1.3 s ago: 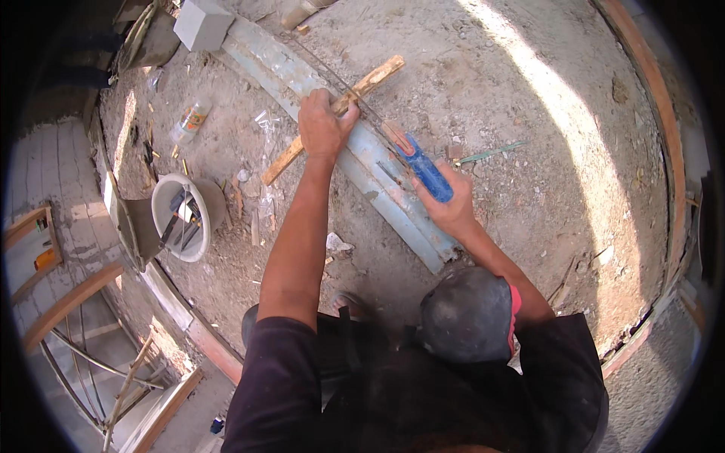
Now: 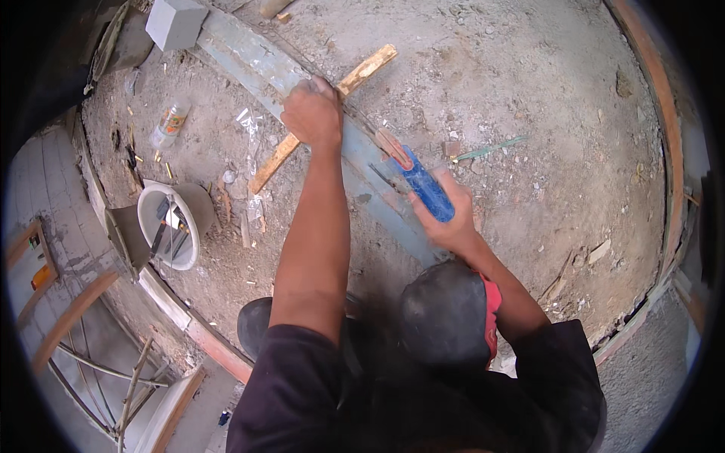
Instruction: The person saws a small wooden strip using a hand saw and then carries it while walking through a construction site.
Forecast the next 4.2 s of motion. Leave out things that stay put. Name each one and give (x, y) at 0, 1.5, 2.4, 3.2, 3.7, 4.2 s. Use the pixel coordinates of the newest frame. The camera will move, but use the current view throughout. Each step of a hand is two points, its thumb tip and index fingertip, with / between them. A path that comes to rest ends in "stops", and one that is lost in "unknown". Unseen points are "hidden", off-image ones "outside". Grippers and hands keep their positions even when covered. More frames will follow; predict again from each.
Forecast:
hand saw with blue handle: (385, 138) (374, 131) (373, 114) (374, 136) (380, 148) (385, 157)
left hand: (319, 83)/(318, 97) (315, 91)/(315, 102) (315, 77)/(310, 89) (303, 101)/(290, 124) (290, 78)/(257, 89) (286, 83)/(259, 97)
right hand: (412, 196)/(422, 181) (420, 197)/(422, 150) (412, 173)/(409, 128) (410, 196)/(415, 152) (420, 212)/(421, 161) (423, 224)/(424, 172)

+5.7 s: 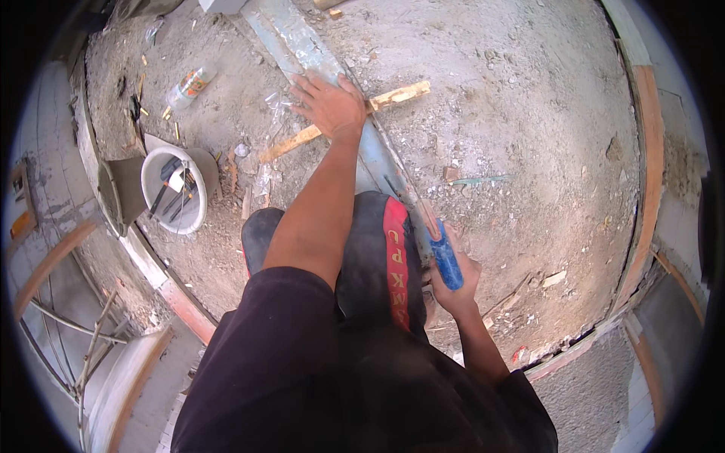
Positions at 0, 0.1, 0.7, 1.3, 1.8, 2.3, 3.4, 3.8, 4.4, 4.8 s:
hand saw with blue handle: (416, 198) (414, 201) (414, 192) (422, 194) (425, 183) (418, 183) (448, 222) (450, 219) (406, 161) (426, 208)
right hand: (436, 266)/(449, 230) (431, 268)/(445, 233) (431, 257)/(446, 221) (444, 261)/(451, 223) (451, 254)/(460, 210) (447, 258)/(454, 212) (475, 296)/(484, 255) (475, 291)/(485, 252) (436, 241)/(444, 195) (454, 289)/(463, 244)

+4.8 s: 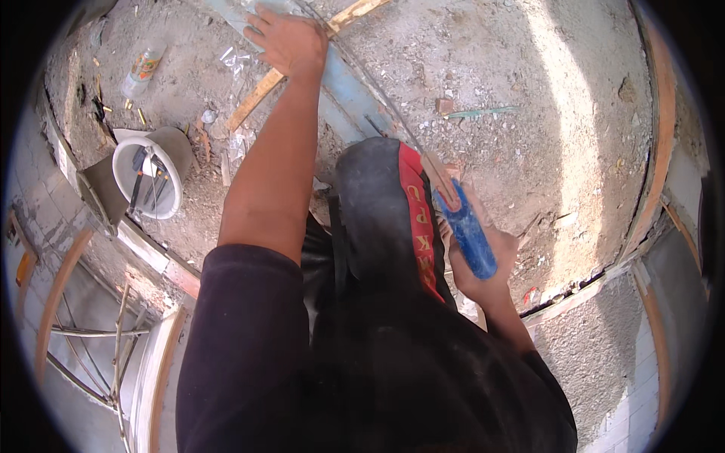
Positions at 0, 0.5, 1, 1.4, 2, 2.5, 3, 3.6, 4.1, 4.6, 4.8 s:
hand saw with blue handle: (419, 149) (420, 128) (378, 73) (386, 98) (384, 79) (419, 130) (399, 111) (401, 113) (409, 126) (424, 135) (390, 84)
small wooden strip: (299, 54) (314, 53) (309, 52) (301, 53) (310, 52) (316, 49) (312, 51) (308, 52) (309, 51) (278, 72) (276, 73)
left hand: (301, 20)/(262, 9) (311, 16)/(275, 1) (308, 20)/(272, 4) (299, 22)/(265, 9) (308, 17)/(273, 4) (315, 11)/outside (305, 17)/(274, 5) (302, 17)/(270, 5) (309, 16)/(270, 3) (300, 12)/(270, 0) (299, 16)/(266, 5)
right hand: (459, 243)/(466, 190) (453, 205)/(466, 154) (427, 172)/(429, 119) (429, 184)/(435, 132) (431, 188)/(437, 134) (455, 213)/(470, 170) (439, 201)/(447, 147) (449, 206)/(453, 152) (450, 230)/(462, 175) (457, 211)/(466, 165) (436, 144)/(438, 100)

